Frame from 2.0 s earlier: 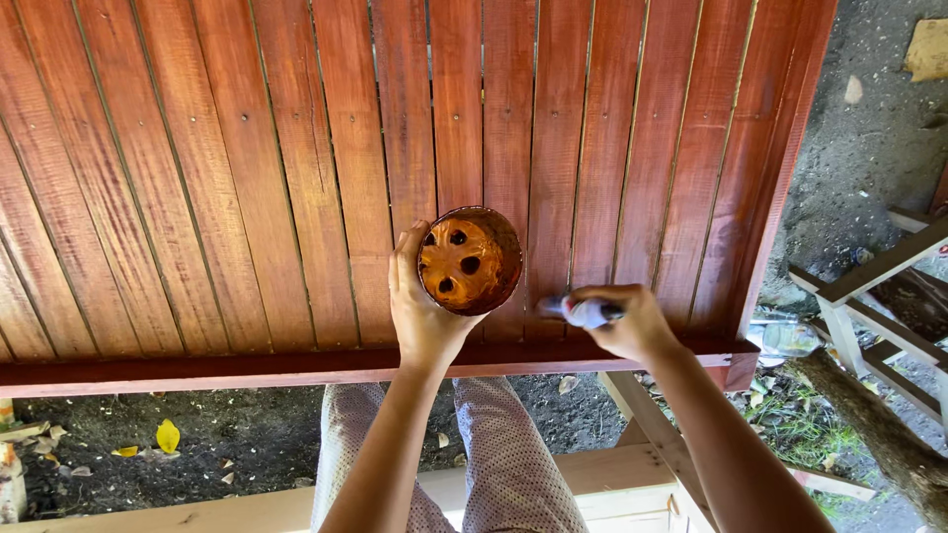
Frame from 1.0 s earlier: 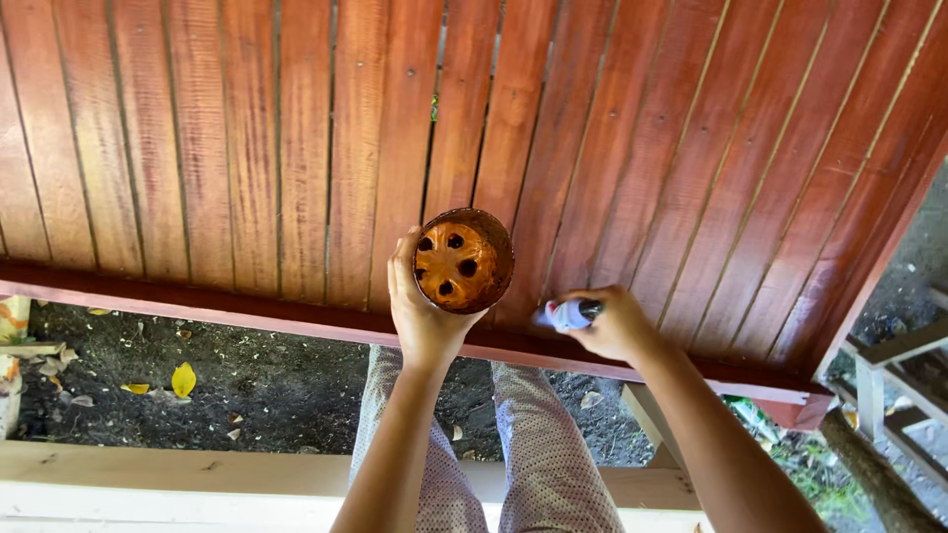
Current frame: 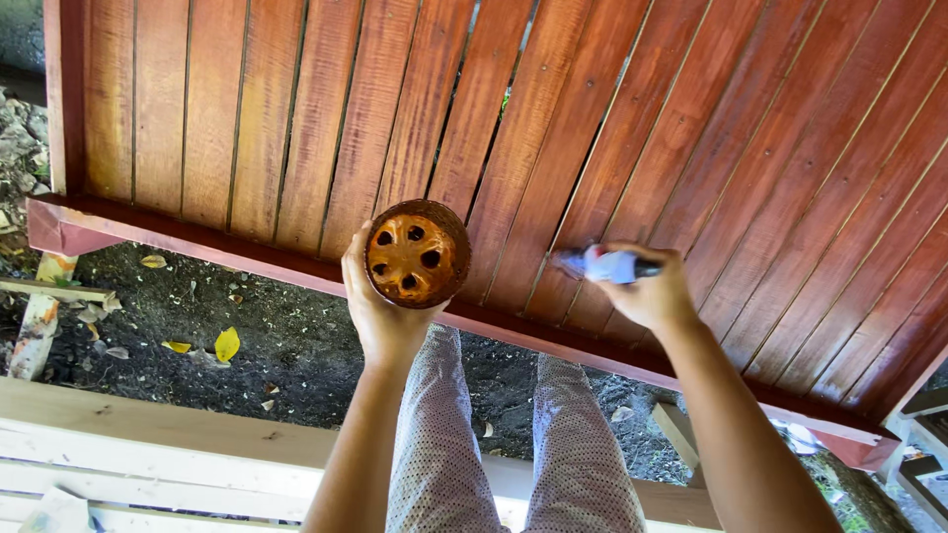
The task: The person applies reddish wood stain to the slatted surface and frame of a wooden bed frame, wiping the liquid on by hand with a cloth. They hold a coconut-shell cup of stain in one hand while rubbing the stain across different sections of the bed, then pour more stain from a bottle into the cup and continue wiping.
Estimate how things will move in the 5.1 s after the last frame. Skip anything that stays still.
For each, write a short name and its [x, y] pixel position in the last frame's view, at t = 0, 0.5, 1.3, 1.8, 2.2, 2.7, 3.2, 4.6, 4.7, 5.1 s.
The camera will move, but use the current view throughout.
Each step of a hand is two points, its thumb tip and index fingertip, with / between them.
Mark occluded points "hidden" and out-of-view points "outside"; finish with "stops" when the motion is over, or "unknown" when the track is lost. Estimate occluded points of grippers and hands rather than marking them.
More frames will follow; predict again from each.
round brown stain cup: [418, 253] [414, 253] [411, 251] [404, 249] [413, 247] [390, 249] [332, 252] [280, 253] [268, 253] [231, 260]
cloth-wrapped paintbrush: [604, 265] [599, 296] [588, 280] [600, 300] [557, 274] [546, 267] [515, 227] [446, 252] [438, 239] [454, 219]
left hand: [452, 281]/[368, 226] [448, 280]/[361, 223] [449, 279]/[358, 221] [444, 274]/[352, 222] [451, 274]/[361, 220] [429, 277]/[340, 223] [382, 275]/[284, 233] [330, 276]/[231, 239] [321, 276]/[219, 242] [291, 275]/[183, 252]
right hand: [575, 290]/[580, 271] [593, 314]/[594, 289] [566, 300]/[570, 276] [584, 320]/[585, 300] [537, 300]/[538, 277] [544, 282]/[551, 267] [486, 258]/[490, 242] [442, 263]/[441, 243] [439, 245]/[432, 226] [434, 241]/[432, 226]

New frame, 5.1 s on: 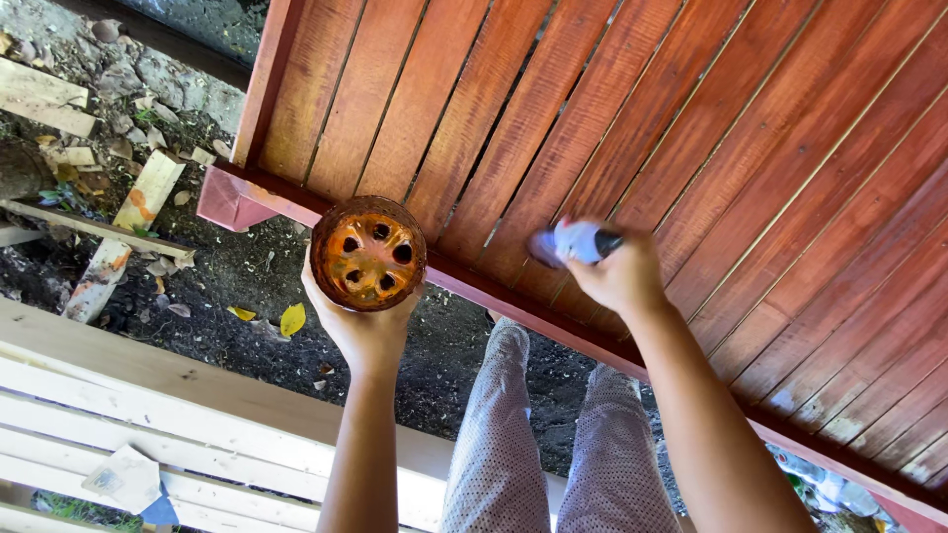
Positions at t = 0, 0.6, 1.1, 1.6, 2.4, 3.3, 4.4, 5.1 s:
round brown stain cup: [367, 253] [367, 249] [374, 266] [381, 269] [354, 274] [344, 286] [366, 275] [353, 276]
cloth-wrapped paintbrush: [575, 243] [528, 236] [516, 231] [528, 240] [495, 170] [447, 151] [419, 150] [382, 116]
left hand: [420, 277]/[324, 238] [419, 272]/[322, 235] [424, 285]/[325, 255] [429, 284]/[326, 261] [410, 289]/[304, 269] [399, 294]/[300, 282] [413, 283]/[308, 273] [405, 282]/[302, 278]
right hand: [549, 261]/[551, 245] [515, 255]/[515, 230] [507, 253]/[509, 228] [525, 250]/[520, 228] [477, 195]/[476, 174] [435, 175]/[431, 159] [405, 162]/[399, 130] [372, 128]/[370, 99]

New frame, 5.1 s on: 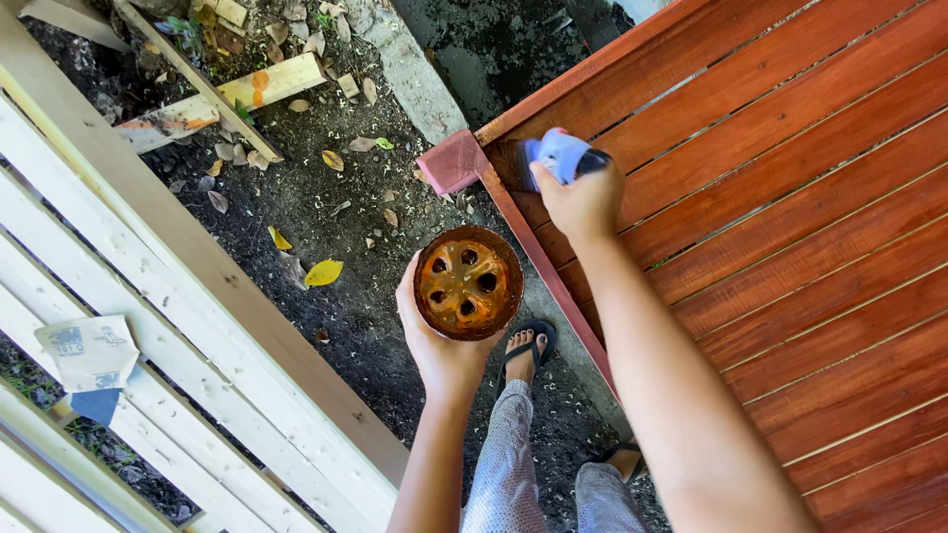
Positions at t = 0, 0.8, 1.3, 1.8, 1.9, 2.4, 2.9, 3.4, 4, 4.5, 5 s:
round brown stain cup: [468, 283] [496, 310] [691, 449] outside outside outside outside outside outside outside outside
cloth-wrapped paintbrush: [552, 158] [603, 263] [691, 470] outside outside outside outside outside outside outside outside
left hand: [510, 314]/[422, 258] [536, 341]/[455, 280] [701, 482]/[674, 411] outside/[795, 524] outside outside outside outside outside outside outside
right hand: [537, 162]/[552, 140] [585, 260]/[601, 253] [681, 468]/[702, 466] outside outside outside outside outside outside outside outside

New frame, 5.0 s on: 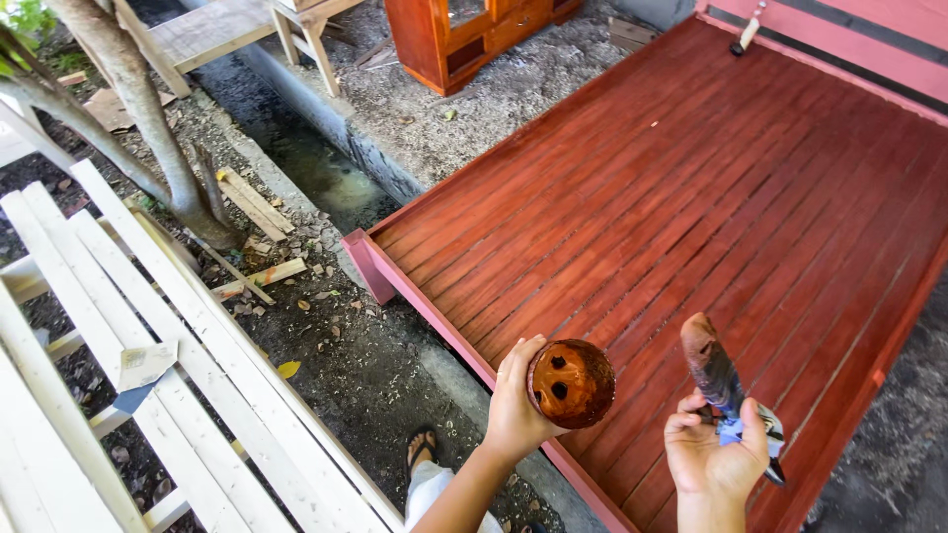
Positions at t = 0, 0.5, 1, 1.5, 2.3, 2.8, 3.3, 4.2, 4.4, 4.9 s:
round brown stain cup: [570, 383] [447, 257] [293, 175] [288, 87] [388, 33] outside outside outside outside outside
cloth-wrapped paintbrush: [729, 397] [600, 305] [474, 188] [450, 136] [470, 138] [508, 103] [603, 26] outside outside outside
left hand: [582, 418]/[540, 342] [506, 330]/[467, 265] [366, 256]/[321, 211] [327, 169]/[300, 131] [406, 127]/[420, 97] [446, 95]/[462, 70] [534, 44]/[547, 20] outside outside outside
right hand: [753, 402]/[728, 395] [639, 316]/[628, 323] [531, 221]/[525, 225] [501, 198]/[486, 192] [493, 199]/[504, 199] [534, 161]/[535, 163] [619, 92]/[617, 94] [678, 42]/[677, 46] [692, 51]/[691, 53] [735, 4]/[744, 12]

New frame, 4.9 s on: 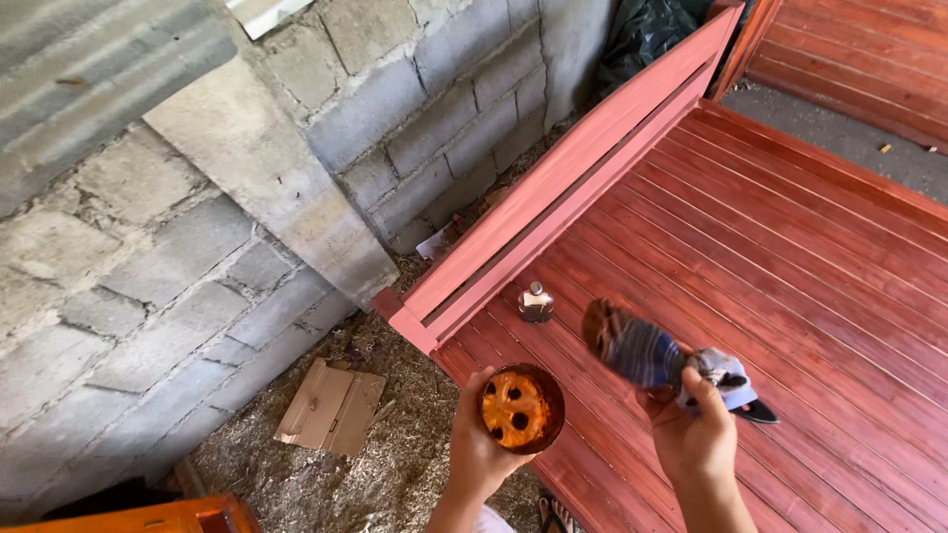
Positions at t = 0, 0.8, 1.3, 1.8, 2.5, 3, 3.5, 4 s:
round brown stain cup: [521, 409] [586, 356] [581, 351] [568, 356] [575, 343] stops
cloth-wrapped paintbrush: [674, 364] [608, 339] [596, 347] [580, 353] [585, 336] stops
glass stain bottle: [535, 303] [535, 303] [535, 303] [535, 303] [526, 308] [558, 277] [600, 272] [595, 265]
small metal bottle cap: [535, 287] [535, 287] [535, 287] [535, 287] [534, 296] [586, 250] [639, 247] [636, 239]
left hand: [551, 447]/[498, 375] [588, 424]/[582, 352] [569, 406]/[574, 356] [560, 411]/[557, 356] [526, 350]/[525, 323] [573, 318]/[567, 285] [612, 310]/[609, 270] [607, 299]/[603, 261]
right hand: [691, 376]/[680, 353] [603, 383]/[634, 369] [612, 395]/[621, 397] [601, 398]/[604, 396] [525, 329]/[537, 316] [574, 280]/[595, 269] [628, 263]/[647, 260] [626, 250]/[643, 250]

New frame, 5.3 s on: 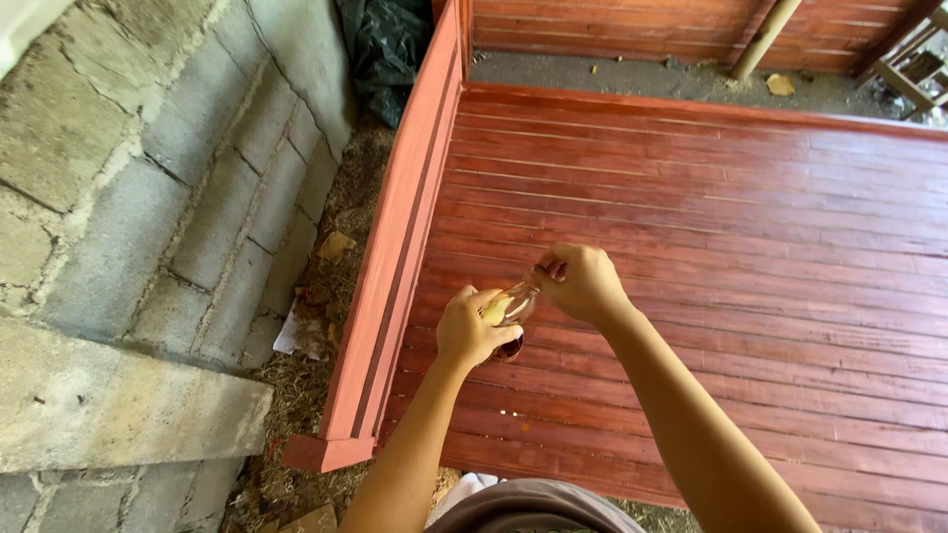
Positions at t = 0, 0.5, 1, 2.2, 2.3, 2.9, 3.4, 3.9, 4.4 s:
glass stain bottle: [507, 308] [497, 352] [472, 371] [470, 439] [472, 438] [477, 436] [479, 419] [476, 407] [482, 408]
small metal bottle cap: [545, 269] [517, 289] [529, 291] [539, 368] [540, 368] [545, 372] [534, 362] [528, 369] [522, 371]
left hand: [519, 330]/[503, 293] [504, 356]/[509, 326] [481, 384]/[476, 352] [488, 431]/[466, 423] [489, 430]/[467, 423] [498, 413]/[476, 421] [499, 385]/[493, 400] [491, 367]/[494, 386] [493, 368]/[502, 391]
right hand: [530, 272]/[542, 269] [509, 283]/[521, 288] [531, 309]/[524, 286] [537, 381]/[540, 364] [537, 382]/[539, 365] [540, 384]/[543, 368] [527, 370]/[529, 357] [521, 374]/[526, 364] [516, 371]/[526, 375]

